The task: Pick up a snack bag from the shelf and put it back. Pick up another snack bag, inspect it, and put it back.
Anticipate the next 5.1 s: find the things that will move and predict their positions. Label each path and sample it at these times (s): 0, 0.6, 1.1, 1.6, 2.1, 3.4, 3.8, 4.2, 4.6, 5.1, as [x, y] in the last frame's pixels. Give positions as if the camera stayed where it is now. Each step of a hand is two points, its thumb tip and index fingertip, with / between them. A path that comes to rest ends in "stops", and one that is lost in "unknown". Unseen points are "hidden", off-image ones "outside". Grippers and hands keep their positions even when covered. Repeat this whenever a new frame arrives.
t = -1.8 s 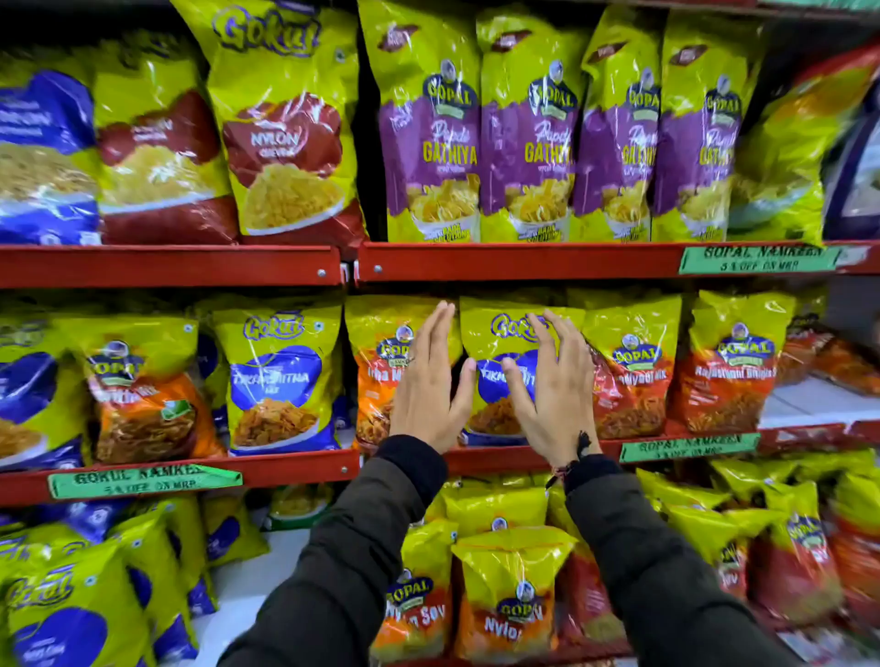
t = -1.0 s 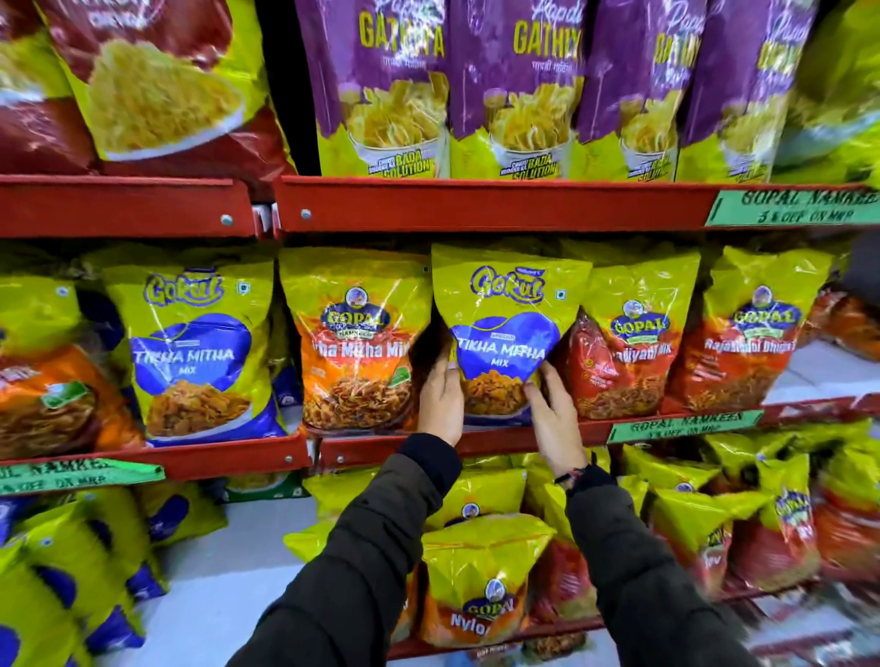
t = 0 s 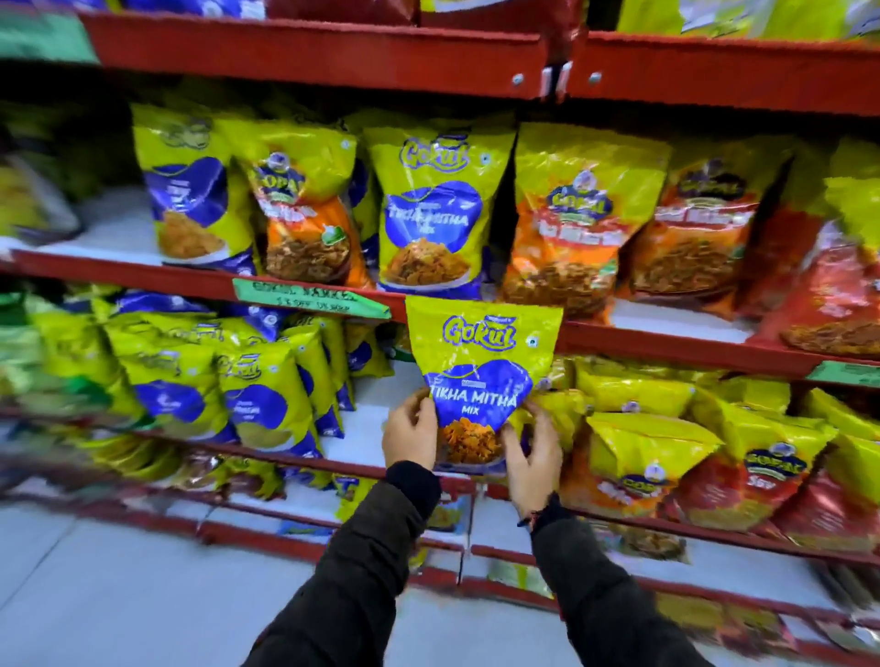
yellow and blue Gokul Tikha Mitha Mix bag: [476, 385] [416, 402] [407, 404] stops
yellow and orange Gopal Tikha Mitha Mix bag: [300, 206] [300, 206] [300, 206] [300, 206] [307, 205] [562, 386] [571, 375] [582, 380] [609, 372] [603, 367]
left hand: [429, 402]/[439, 402] [384, 398]/[390, 400] [376, 384]/[376, 372] [301, 270]/[301, 246] [269, 225]/[268, 216] [510, 395]/[499, 386] [511, 390]/[504, 382] [521, 393]/[516, 385] [544, 385]/[526, 371] [541, 378]/[530, 371]
right hand: [504, 425]/[515, 406] [432, 420]/[434, 419] [418, 394]/[429, 381] [348, 272]/[355, 247] [327, 230]/[346, 213] [606, 413]/[600, 407] [663, 398]/[642, 389] [688, 380]/[664, 363] [723, 323]/[721, 325] [670, 401]/[669, 383]

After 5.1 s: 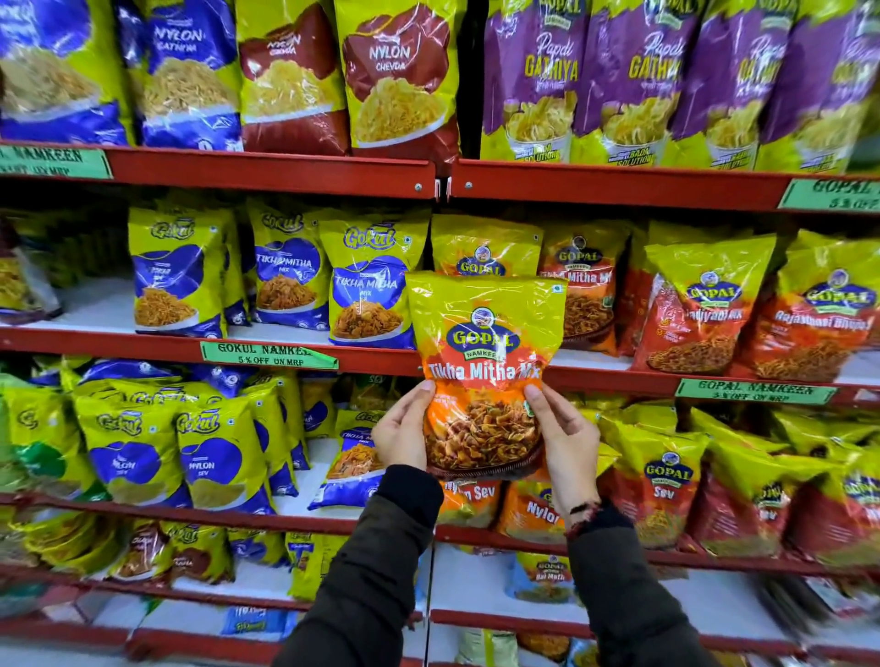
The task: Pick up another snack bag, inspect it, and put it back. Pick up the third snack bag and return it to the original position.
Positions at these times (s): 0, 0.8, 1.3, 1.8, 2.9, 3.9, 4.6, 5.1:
yellow and blue Gokul Tikha Mitha Mix bag: [355, 459] [355, 459] [355, 459] [355, 459] [355, 459] [351, 453] [246, 336] [276, 283]
yellow and orange Gopal Tikha Mitha Mix bag: [483, 373] [464, 363] [567, 325] [588, 296] [519, 296] stops
left hand: [438, 383]/[433, 383] [425, 379]/[423, 379] [519, 334]/[519, 332] [548, 305]/[549, 304] [335, 457]/[331, 438] [312, 463]/[319, 461] [191, 347]/[208, 338] [237, 291]/[244, 280]
right hand: [530, 392]/[532, 382] [612, 383]/[605, 378] [616, 353]/[604, 346] [623, 317]/[620, 306] [356, 460]/[362, 436] [370, 474]/[375, 468] [270, 361]/[275, 350] [291, 305]/[304, 288]

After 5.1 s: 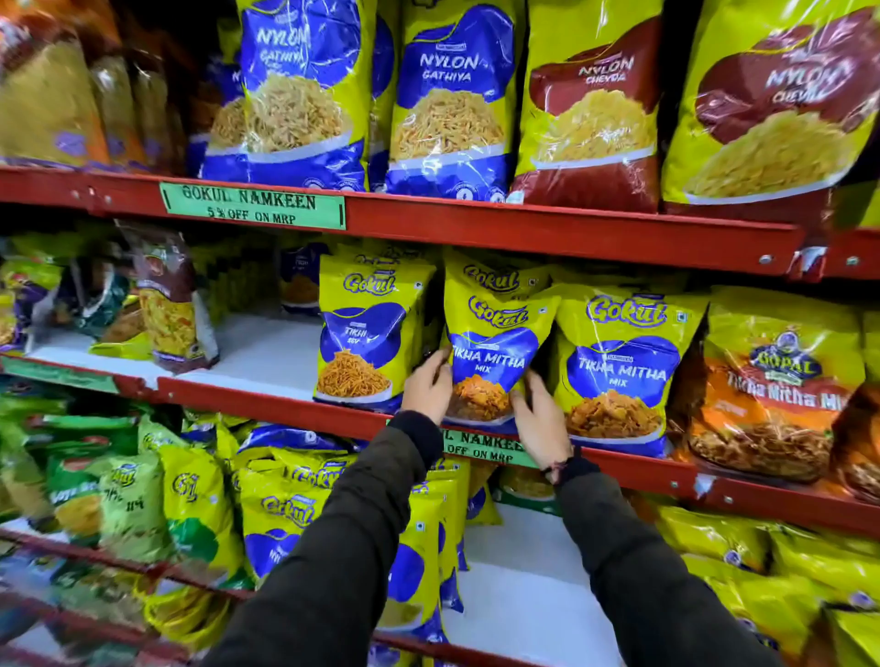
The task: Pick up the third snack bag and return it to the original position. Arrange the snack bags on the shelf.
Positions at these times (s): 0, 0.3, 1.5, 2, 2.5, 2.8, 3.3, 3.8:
left hand: [448, 367]/[449, 350] [440, 336]/[438, 316] [545, 285]/[541, 278] [574, 295]/[565, 296] [752, 305]/[715, 297] [733, 307]/[710, 300] [771, 309]/[740, 298] outside/[872, 327]
right hand: [514, 390]/[522, 366] [544, 350]/[553, 331] [674, 289]/[685, 302] [693, 307]/[681, 304] [861, 319]/[847, 314] [875, 329]/[855, 312] outside outside

